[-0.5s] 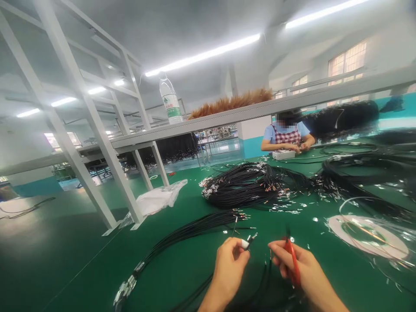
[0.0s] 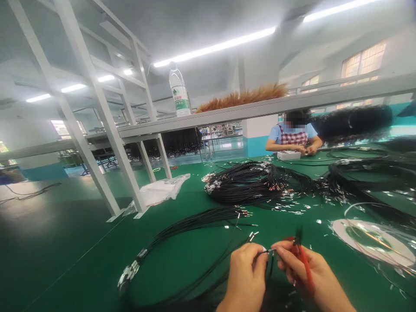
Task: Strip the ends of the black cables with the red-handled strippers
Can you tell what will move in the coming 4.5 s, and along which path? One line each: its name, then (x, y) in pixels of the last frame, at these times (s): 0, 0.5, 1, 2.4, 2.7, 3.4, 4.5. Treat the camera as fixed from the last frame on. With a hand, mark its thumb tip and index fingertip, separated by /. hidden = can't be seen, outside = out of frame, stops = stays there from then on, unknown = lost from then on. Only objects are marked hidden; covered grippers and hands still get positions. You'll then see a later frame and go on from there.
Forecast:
red-handled strippers: (303, 257) (296, 263) (302, 263) (282, 282) (282, 279) (284, 280) outside
black cable: (211, 284) (188, 307) (204, 301) (203, 296) (206, 292) (206, 292) outside
left hand: (265, 255)/(272, 265) (263, 258)/(261, 277) (273, 262)/(272, 276) (257, 250)/(260, 260) (258, 253)/(262, 260) (258, 255)/(263, 271) outside
right hand: (276, 247)/(274, 253) (268, 258)/(272, 271) (272, 257)/(270, 258) (261, 280)/(284, 301) (261, 281)/(284, 302) (265, 279)/(284, 298) outside

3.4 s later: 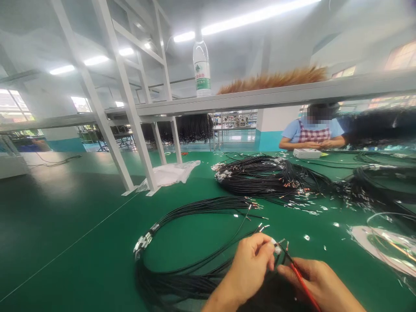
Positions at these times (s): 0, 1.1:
red-handled strippers: (296, 272) outside
black cable: (218, 270) outside
left hand: (273, 245)/(278, 261) outside/(228, 296)
right hand: (276, 268)/(293, 288) outside

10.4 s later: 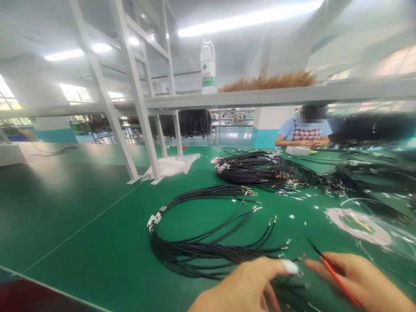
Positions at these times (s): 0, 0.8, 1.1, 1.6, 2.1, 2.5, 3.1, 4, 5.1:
red-handled strippers: (328, 267) (318, 221) (290, 218) (280, 220) (272, 226) (285, 219) (277, 218) (271, 243) (268, 235)
black cable: hidden (217, 226) (215, 230) (206, 237) (203, 241) stops
left hand: outside/(292, 274) (263, 213)/(262, 219) (268, 220)/(268, 234) (254, 220)/(254, 238) (251, 218)/(247, 235) (257, 220)/(256, 234) (254, 219)/(254, 232) (249, 215)/(249, 226) (249, 215)/(249, 226)
right hand: (304, 260)/(328, 284) (297, 212)/(295, 221) (270, 212)/(269, 218) (259, 215)/(254, 222) (264, 231)/(257, 229) (262, 218)/(263, 225) (258, 216)/(261, 226) (251, 242)/(275, 256) (253, 237)/(274, 248)

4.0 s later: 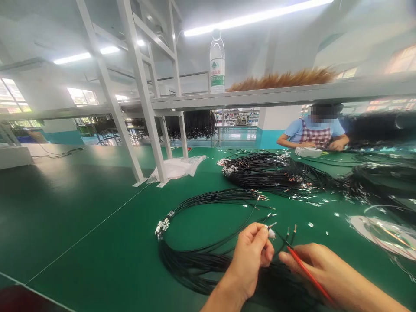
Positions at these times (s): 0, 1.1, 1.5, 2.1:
red-handled strippers: (298, 259) (292, 249) (288, 238) (274, 229)
black cable: (218, 253) (218, 253) (211, 252) (201, 253)
left hand: (272, 227)/(270, 239) (271, 226)/(271, 238) (261, 222)/(260, 234) (259, 227)/(255, 222)
right hand: (274, 258)/(304, 275) (275, 251)/(300, 265) (275, 239)/(295, 245) (253, 230)/(261, 244)

